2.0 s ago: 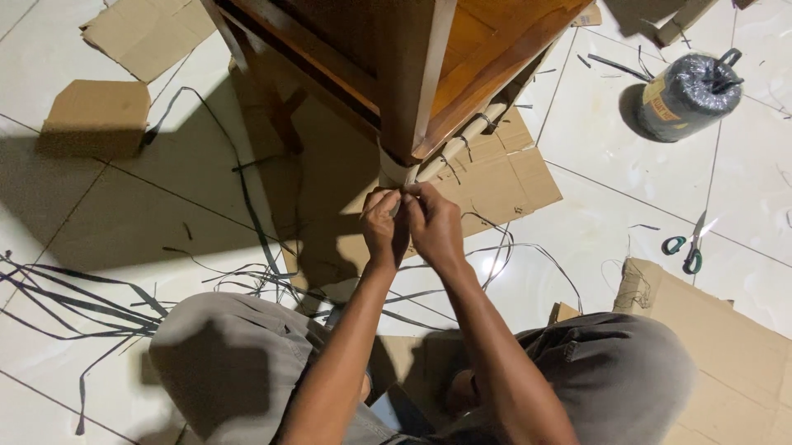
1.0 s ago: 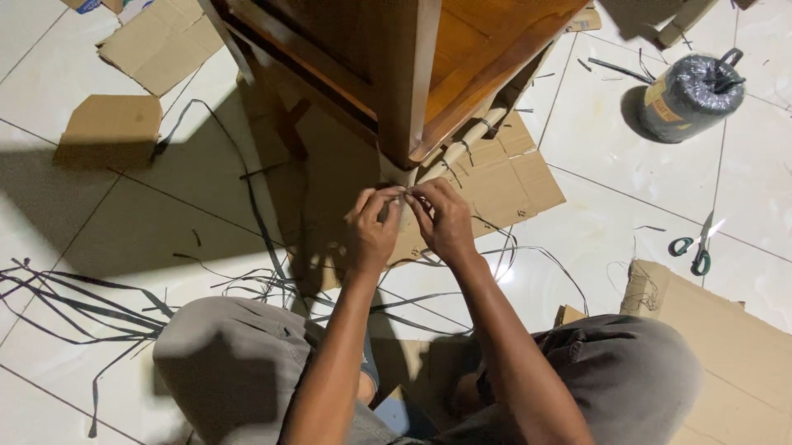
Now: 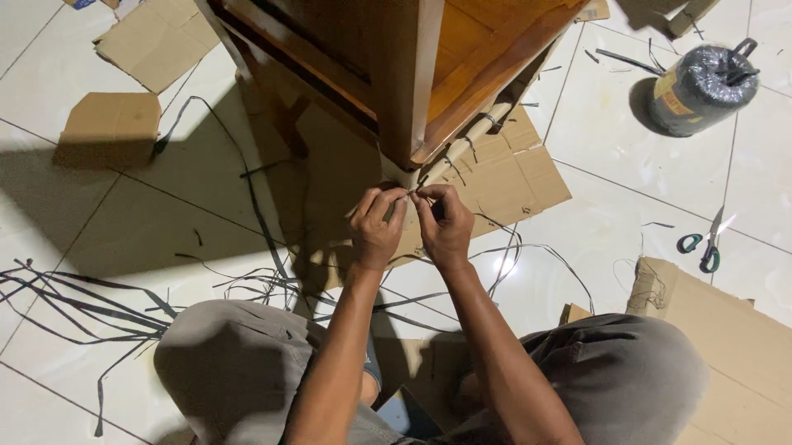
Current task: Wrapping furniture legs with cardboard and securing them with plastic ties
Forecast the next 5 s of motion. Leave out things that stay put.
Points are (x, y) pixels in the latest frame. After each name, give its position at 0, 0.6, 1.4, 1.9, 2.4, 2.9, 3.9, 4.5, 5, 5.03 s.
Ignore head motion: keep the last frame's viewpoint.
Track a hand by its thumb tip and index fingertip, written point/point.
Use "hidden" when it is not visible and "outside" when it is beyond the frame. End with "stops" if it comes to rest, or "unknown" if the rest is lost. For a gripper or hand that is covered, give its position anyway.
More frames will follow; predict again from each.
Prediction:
black plastic tie string: (411, 194) (412, 193) (408, 191) (409, 192) (412, 192) (415, 195) (482, 239) (559, 262) (508, 277) (507, 279)
left hand: (402, 196)/(407, 196) (401, 195)/(407, 195) (404, 195)/(405, 193) (404, 199)/(406, 195) (394, 193)/(394, 197) (388, 192)/(384, 202) (454, 219)/(454, 221) (565, 283)/(562, 280) (515, 332)/(512, 300) (514, 334)/(511, 300)
right hand: (415, 195)/(419, 193) (414, 196)/(416, 191) (413, 198)/(410, 194) (414, 199)/(410, 198) (424, 198)/(426, 197) (430, 206)/(431, 211) (512, 249)/(506, 250) (629, 270)/(630, 271) (670, 250)/(690, 248) (669, 249)/(691, 247)

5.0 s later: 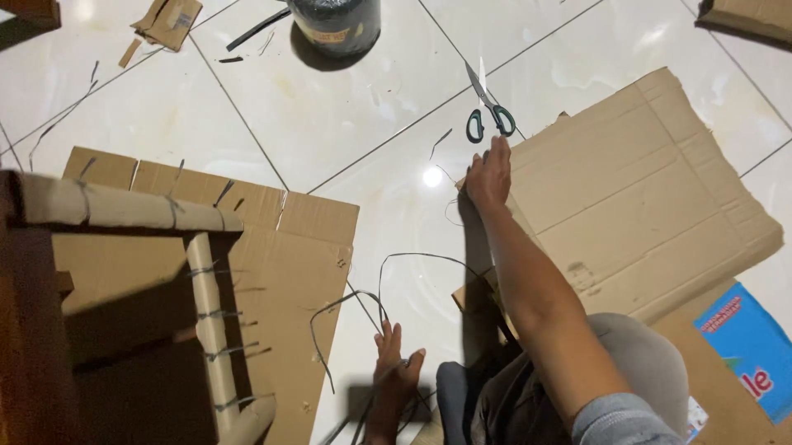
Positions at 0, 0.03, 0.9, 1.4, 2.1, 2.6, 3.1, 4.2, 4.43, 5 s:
green-handled scissors: (486, 105) (486, 105) (465, 156) (408, 195) (220, 430) outside outside outside (290, 419) (341, 324)
black plastic tie string: (379, 309) (379, 311) (389, 308) (351, 343) outside outside outside outside outside outside
left hand: (423, 356)/(398, 327) (424, 358)/(398, 327) (424, 347)/(409, 329) (343, 349)/(330, 329) outside outside outside outside outside outside
right hand: (479, 158)/(494, 138) (478, 156)/(495, 135) (451, 183)/(467, 172) (405, 204)/(404, 202) (261, 444)/(231, 388) outside outside outside/(260, 435) (329, 396)/(305, 375) (367, 337)/(366, 316)

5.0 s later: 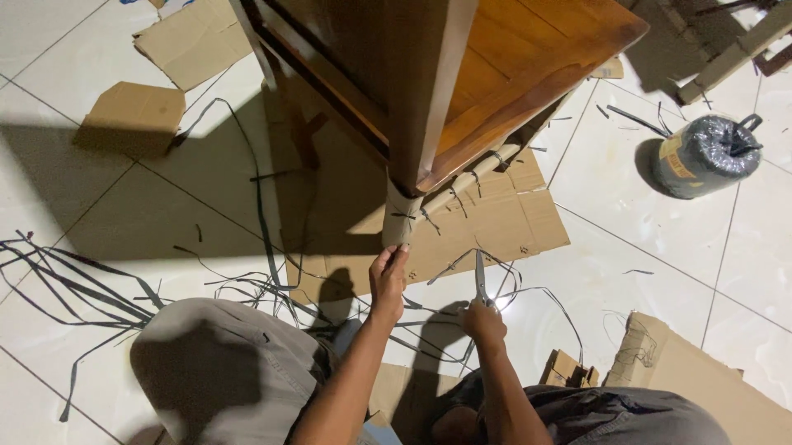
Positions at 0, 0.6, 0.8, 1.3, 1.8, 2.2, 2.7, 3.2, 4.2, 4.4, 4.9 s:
black plastic tie string: (402, 251) (415, 283) (427, 268) (452, 232) (417, 227) (405, 235) (393, 236) (390, 234) (406, 248) (397, 258) (397, 261)
left hand: (405, 249)/(406, 251) (401, 246)/(400, 249) (398, 240)/(388, 240) (421, 227)/(398, 212) (410, 228)/(407, 232) (397, 238)/(392, 219) (375, 234)/(378, 244) (376, 228)/(371, 226) (398, 243)/(401, 242) (398, 246)/(401, 246) (401, 249)/(402, 246)
right hand: (465, 315)/(472, 304) (424, 287)/(424, 291) (446, 276)/(447, 279) (469, 255)/(472, 263) (421, 224)/(420, 216) (408, 239)/(413, 214) (401, 238)/(410, 219) (399, 235)/(408, 214) (411, 255)/(405, 250) (391, 277)/(385, 275) (393, 282)/(392, 271)

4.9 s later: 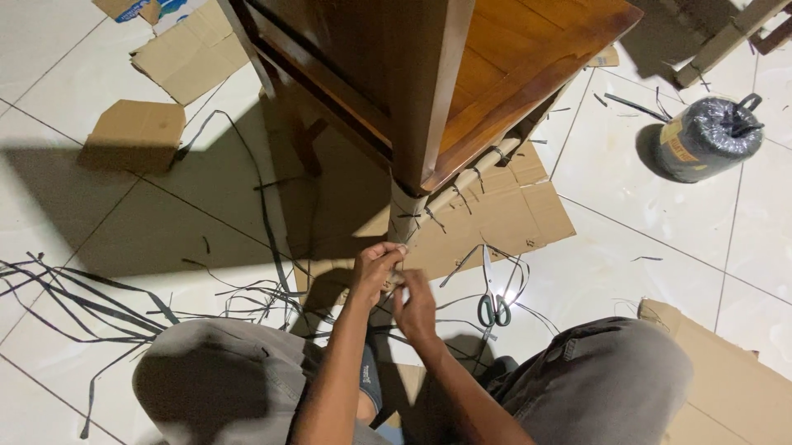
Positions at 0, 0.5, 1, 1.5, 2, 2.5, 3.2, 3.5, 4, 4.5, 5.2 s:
black plastic tie string: (400, 266) (405, 249) (423, 239) (409, 244) (406, 247) (405, 252) (408, 243) (405, 241) (403, 243) (406, 245) (412, 242)
right hand: (397, 287)/(395, 276) (405, 241)/(411, 241) (447, 248)/(444, 228) (410, 238)/(409, 243) (411, 246)/(408, 252) (406, 258)/(404, 264) (413, 244)/(411, 244) (407, 242)/(409, 238) (403, 240)/(419, 234) (405, 237)/(419, 233) (428, 233)/(431, 239)

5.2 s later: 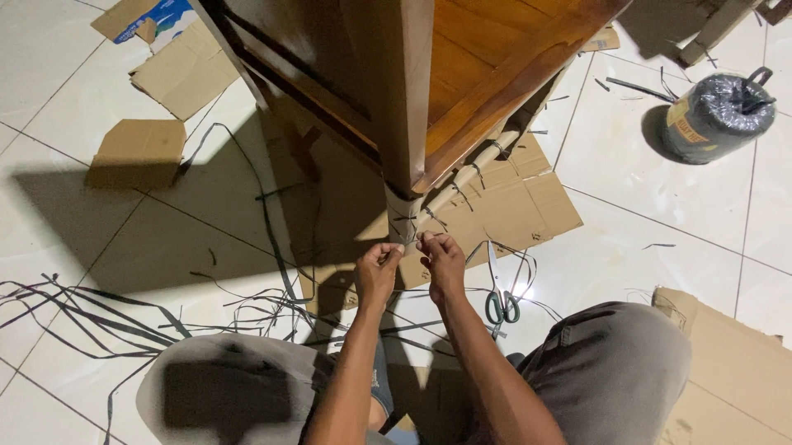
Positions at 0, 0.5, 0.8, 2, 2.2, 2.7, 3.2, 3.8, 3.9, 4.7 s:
left hand: (401, 250)/(401, 249) (386, 238)/(385, 253) (377, 240)/(378, 258) (408, 256)/(409, 249) (403, 257)/(403, 246) (397, 252)/(399, 250) (386, 232)/(383, 242) (402, 238)/(400, 242) stops
right hand: (425, 235)/(429, 240) (439, 224)/(440, 231) (441, 225)/(442, 233) (411, 245)/(412, 248) (410, 247)/(409, 249) (408, 253)/(402, 244) (404, 245)/(402, 243) (403, 247)/(404, 245) (405, 244)/(407, 241) (405, 250)/(404, 246)

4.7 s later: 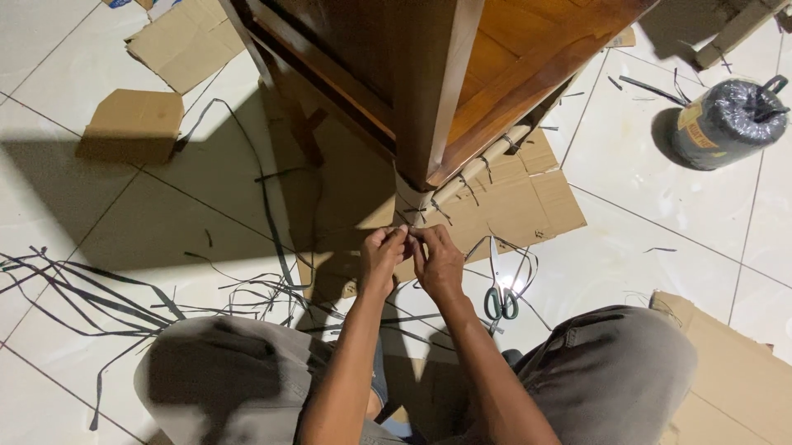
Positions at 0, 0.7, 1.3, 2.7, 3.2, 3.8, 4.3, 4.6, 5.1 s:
green-handled scissors: (500, 288) (500, 288) (500, 288) (500, 288) (501, 280) (484, 271) (475, 266) (444, 278) (404, 308)
right hand: (413, 240)/(412, 236) (413, 234)/(412, 237) (421, 238)/(423, 239) (472, 276)/(474, 277) (490, 301)/(505, 299) (470, 297)/(476, 297) (455, 280)/(462, 276) (428, 308)/(435, 283) (404, 328)/(405, 318)

